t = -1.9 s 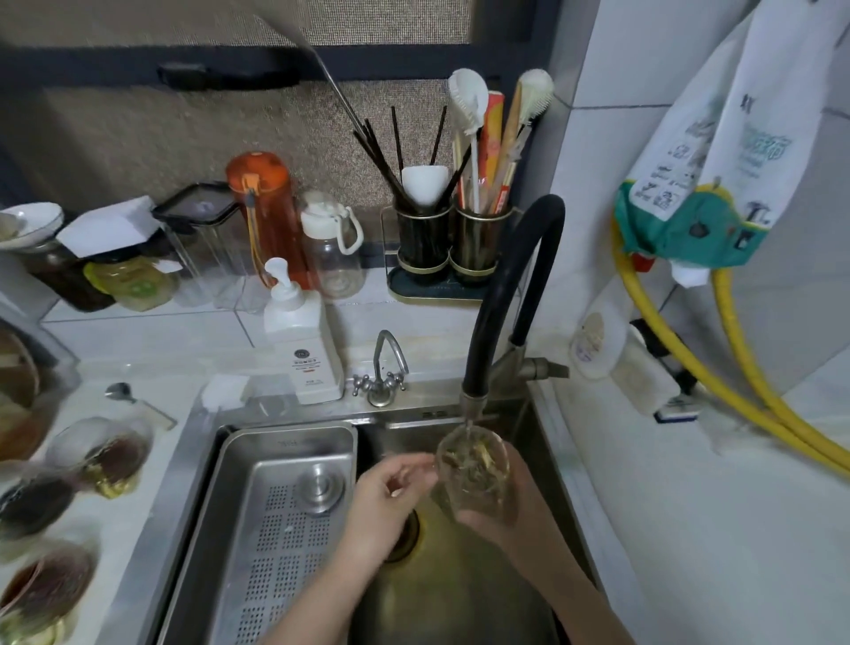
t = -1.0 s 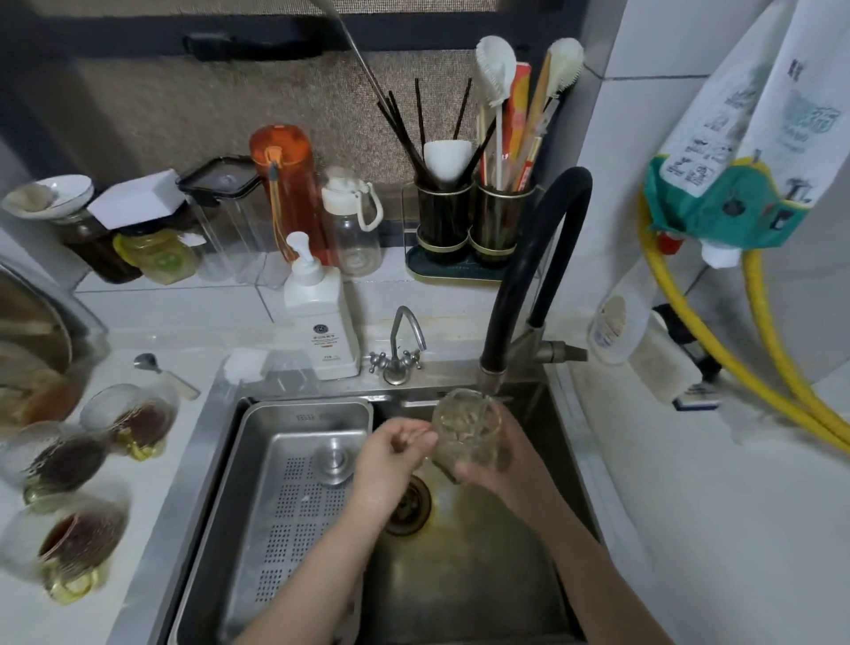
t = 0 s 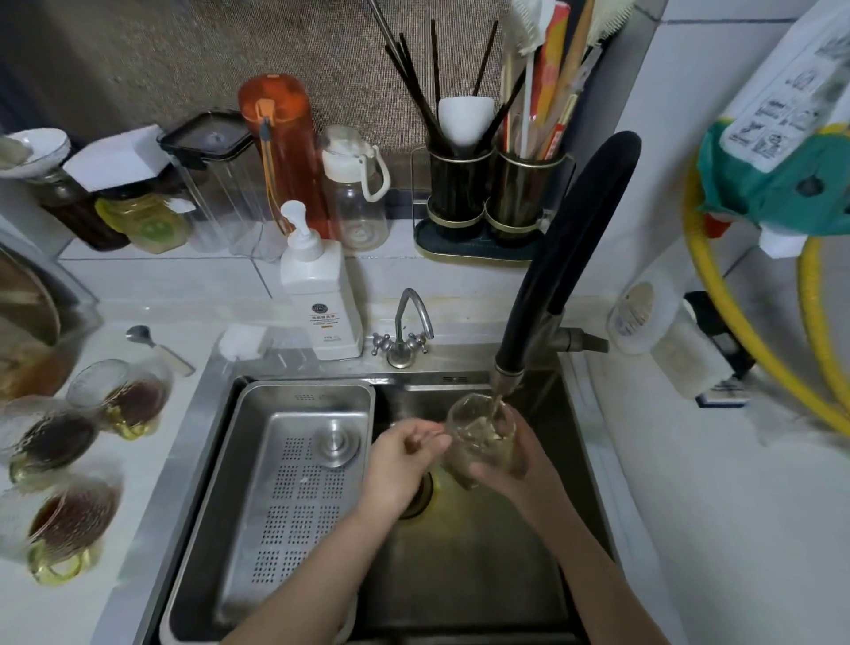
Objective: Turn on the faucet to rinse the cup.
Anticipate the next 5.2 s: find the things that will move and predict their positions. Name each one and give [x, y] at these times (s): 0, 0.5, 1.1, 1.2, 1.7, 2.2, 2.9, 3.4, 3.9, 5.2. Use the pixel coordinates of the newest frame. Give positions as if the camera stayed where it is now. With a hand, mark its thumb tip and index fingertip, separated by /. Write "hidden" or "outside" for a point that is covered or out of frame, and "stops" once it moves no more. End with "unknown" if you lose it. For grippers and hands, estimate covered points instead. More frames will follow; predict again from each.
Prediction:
clear smooth glass mug: [479, 438] [473, 491] [464, 483] [469, 476] [471, 423] [483, 405] [469, 438] [473, 441] [461, 442] [483, 434]
left hand: [447, 436]/[445, 429] [438, 458]/[438, 456] [425, 445]/[427, 445] [427, 442]/[431, 441] [427, 421]/[430, 412] [440, 405]/[444, 394] [428, 431]/[431, 420] [432, 422]/[442, 418] [417, 422]/[435, 414] [438, 412]/[449, 403]
right hand: [469, 470]/[484, 418] [478, 462]/[472, 466] [478, 450]/[491, 500] [476, 460]/[476, 480] [468, 466]/[477, 413] [486, 440]/[495, 402] [471, 478]/[483, 426] [477, 463]/[480, 422] [461, 452]/[469, 416] [482, 470]/[501, 407]

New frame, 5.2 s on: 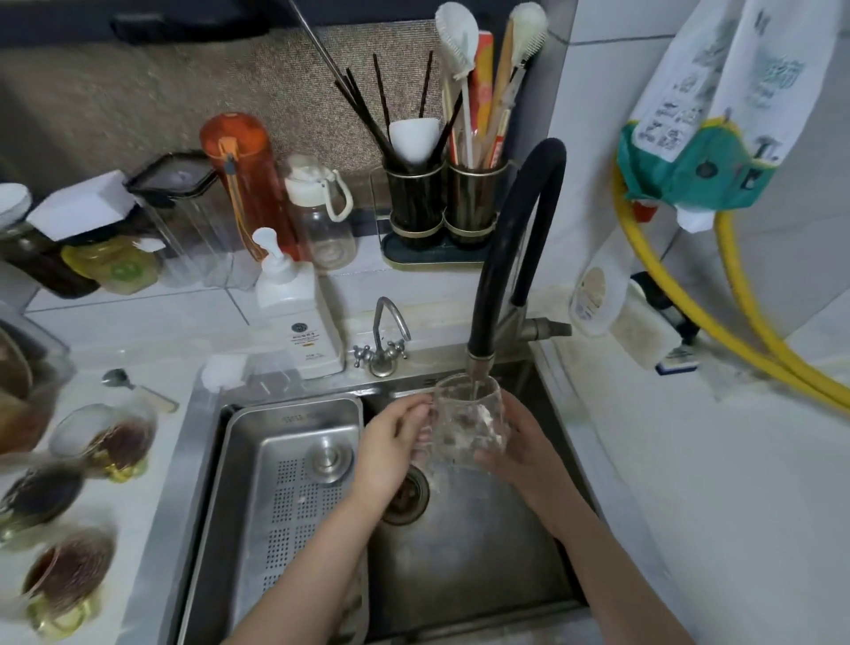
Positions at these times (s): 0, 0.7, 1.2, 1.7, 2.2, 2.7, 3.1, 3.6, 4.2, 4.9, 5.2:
clear smooth glass mug: [467, 420] [461, 445] [467, 475] [469, 420] [482, 397] [474, 413] [477, 462] [434, 496] [436, 535] [487, 562] [504, 550]
left hand: [423, 407]/[432, 397] [414, 422]/[423, 415] [441, 437]/[440, 441] [433, 417]/[434, 428] [449, 415]/[451, 412] [434, 431]/[442, 426] [424, 461]/[435, 449] [416, 489]/[415, 465] [401, 505]/[409, 471] [469, 555]/[475, 533] [484, 552]/[460, 498]
right hand: [469, 452]/[480, 393] [468, 456]/[465, 420] [491, 438]/[497, 484] [481, 452]/[474, 402] [544, 354]/[558, 326] [513, 408]/[510, 359] [477, 498]/[481, 436] [420, 532]/[453, 461] [421, 586]/[467, 507] [507, 581]/[515, 554] [524, 581]/[549, 505]

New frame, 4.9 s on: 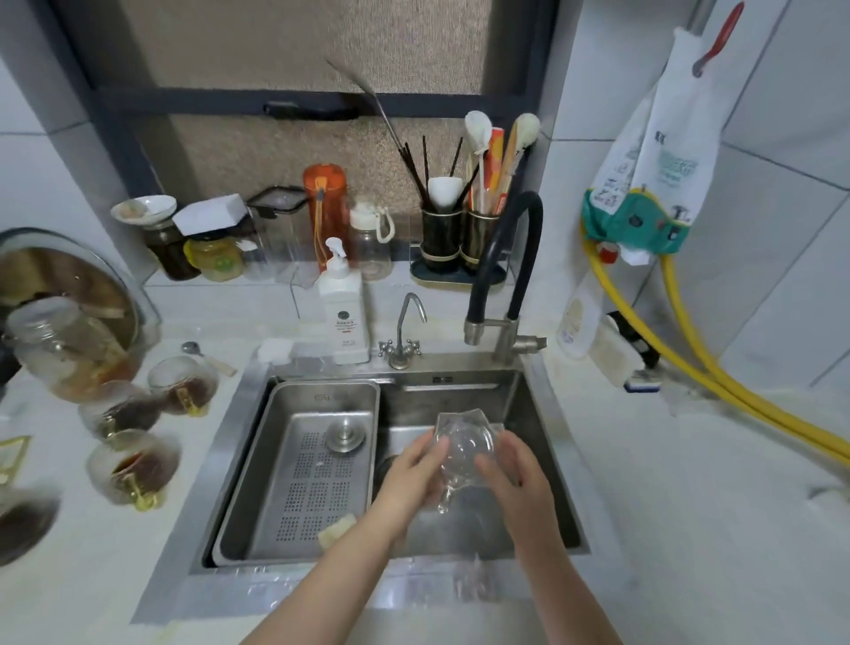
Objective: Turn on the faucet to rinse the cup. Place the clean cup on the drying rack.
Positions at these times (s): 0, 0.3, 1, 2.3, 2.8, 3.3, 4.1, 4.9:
clear smooth glass mug: [464, 448] [474, 438] [429, 442] outside outside outside outside outside
left hand: [452, 441]/[458, 433] [462, 432]/[450, 412] [412, 455]/[400, 425] outside outside outside outside outside
right hand: [476, 462]/[482, 441] [485, 449]/[509, 417] [438, 456]/[462, 412] outside outside outside outside outside

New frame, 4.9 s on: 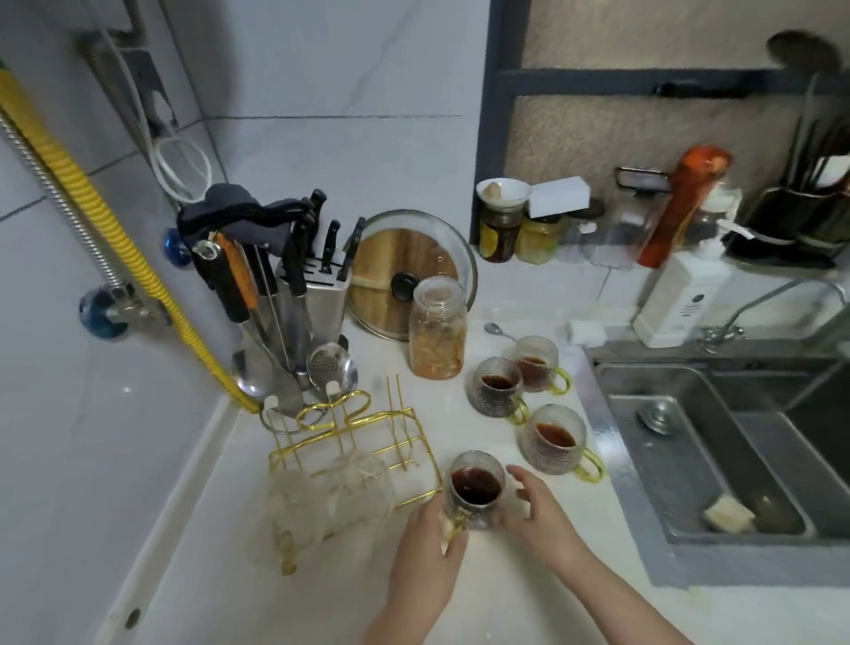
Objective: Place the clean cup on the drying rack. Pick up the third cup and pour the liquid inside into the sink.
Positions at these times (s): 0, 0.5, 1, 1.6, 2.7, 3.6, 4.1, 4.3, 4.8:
textured glass cup with yellow handle: [474, 488] [485, 485] [722, 492] outside outside outside outside outside outside
left hand: [469, 524]/[452, 482] [496, 524]/[491, 476] [736, 549]/[727, 475] outside outside outside outside outside outside
right hand: [492, 519]/[502, 470] [489, 533]/[496, 479] [777, 541]/[797, 461] outside outside outside outside outside outside

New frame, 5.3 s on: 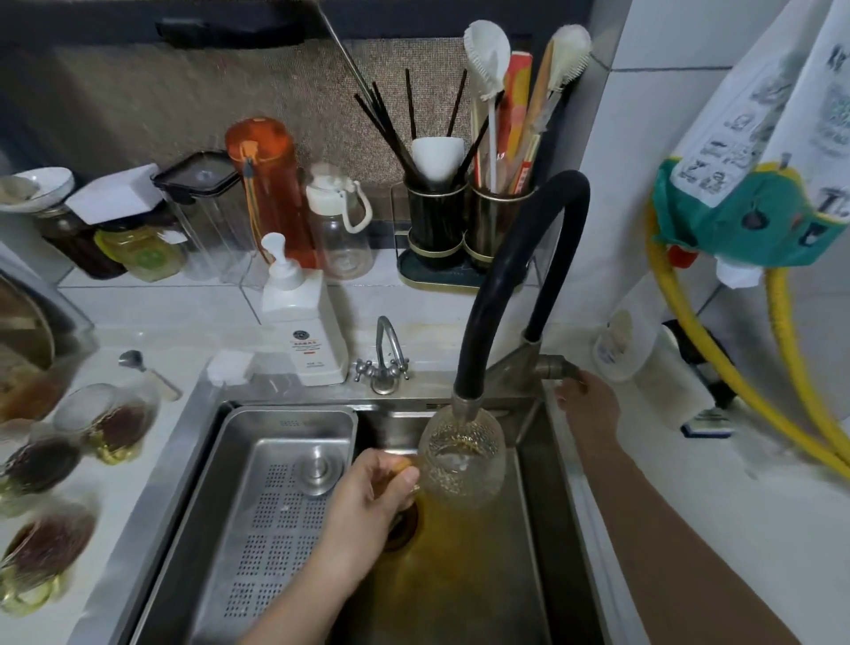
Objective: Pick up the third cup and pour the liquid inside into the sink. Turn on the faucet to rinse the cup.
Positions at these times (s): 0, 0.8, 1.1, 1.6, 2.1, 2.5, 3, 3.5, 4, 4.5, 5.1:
textured glass cup with yellow handle: [462, 456] [463, 454] [447, 459] [462, 469] [454, 472] [451, 466] [444, 445] [448, 475] [431, 467] [449, 465] [451, 459]
left hand: [412, 472]/[411, 472] [411, 470]/[410, 469] [395, 468]/[395, 468] [414, 467]/[415, 464] [410, 471]/[410, 463] [404, 464]/[410, 449] [399, 453]/[404, 435] [407, 478]/[410, 464] [425, 484]/[402, 425] [426, 435]/[435, 432] [443, 467]/[426, 406]
right hand: [562, 379]/[555, 391] [565, 392]/[556, 394] [448, 510]/[472, 432] [435, 500]/[465, 448] [422, 502]/[458, 443] [439, 493]/[457, 442] [440, 480]/[466, 428] [440, 503]/[465, 447] [431, 442]/[452, 421] [442, 465]/[458, 438] [450, 463]/[485, 443]

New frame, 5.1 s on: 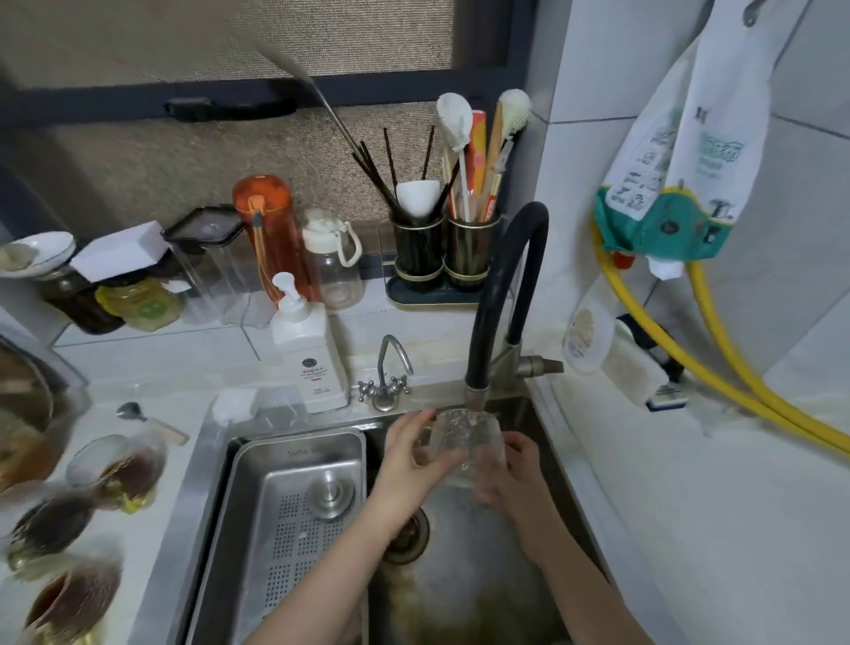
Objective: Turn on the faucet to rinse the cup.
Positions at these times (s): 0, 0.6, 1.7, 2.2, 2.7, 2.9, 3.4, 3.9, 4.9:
textured glass cup with yellow handle: [466, 447] [466, 440] [452, 453] [454, 438] [455, 440] [467, 444] [493, 475] [464, 453] [475, 466]
left hand: [461, 454]/[437, 406] [426, 438]/[431, 434] [417, 446]/[415, 448] [418, 438]/[414, 446] [422, 444]/[420, 448] [436, 440]/[433, 438] [451, 472]/[450, 465] [424, 441]/[424, 435] [480, 436]/[478, 433]
right hand: [467, 448]/[491, 432] [450, 477]/[465, 415] [450, 469]/[460, 428] [459, 440]/[465, 404] [462, 425]/[463, 401] [465, 448]/[469, 419] [491, 489]/[493, 462] [471, 466]/[479, 427] [502, 447]/[497, 431]

